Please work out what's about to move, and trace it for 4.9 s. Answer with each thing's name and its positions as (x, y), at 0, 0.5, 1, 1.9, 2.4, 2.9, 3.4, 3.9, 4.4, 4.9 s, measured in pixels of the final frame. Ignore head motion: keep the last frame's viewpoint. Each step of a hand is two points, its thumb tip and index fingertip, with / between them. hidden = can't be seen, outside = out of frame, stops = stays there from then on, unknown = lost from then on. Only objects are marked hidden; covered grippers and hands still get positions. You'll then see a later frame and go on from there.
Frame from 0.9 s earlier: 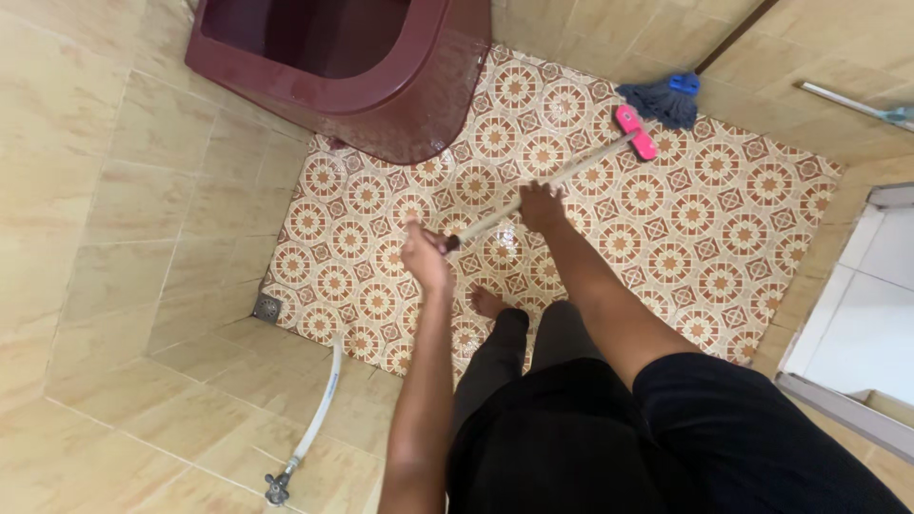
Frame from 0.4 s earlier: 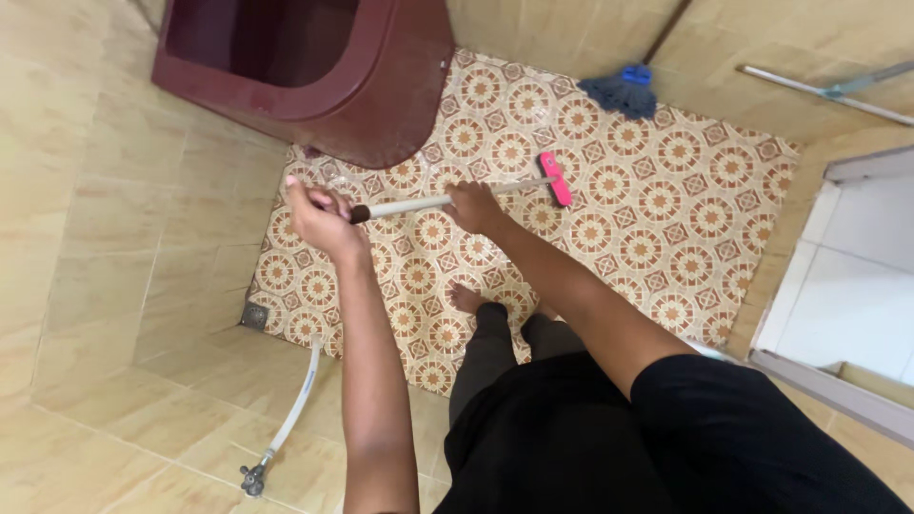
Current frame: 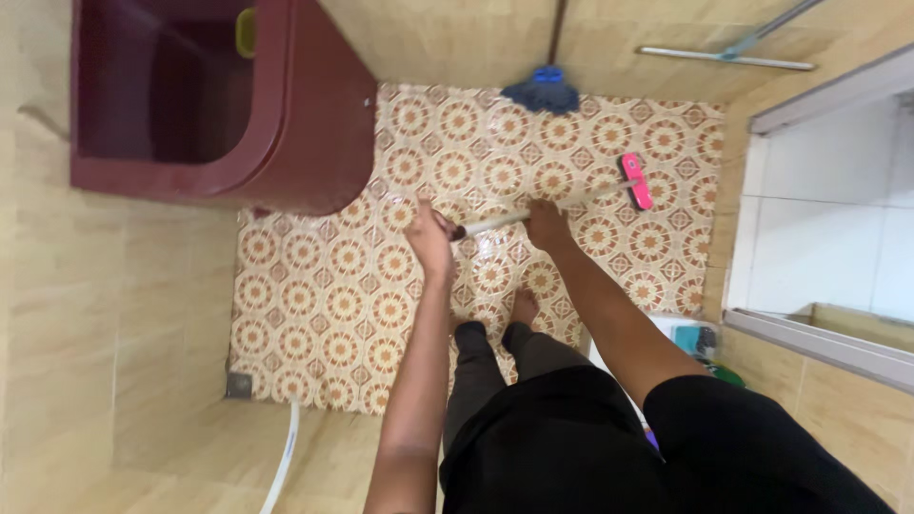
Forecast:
pink scrub broom with long white handle: (568, 203) (633, 134) (736, 8) outside outside outside outside outside stops
left hand: (422, 201)/(440, 226) (587, 46)/(583, 29) (655, 74)/(645, 39) outside outside outside outside outside outside outside
right hand: (523, 219)/(528, 201) (633, 147)/(643, 133) outside outside outside outside outside outside outside outside

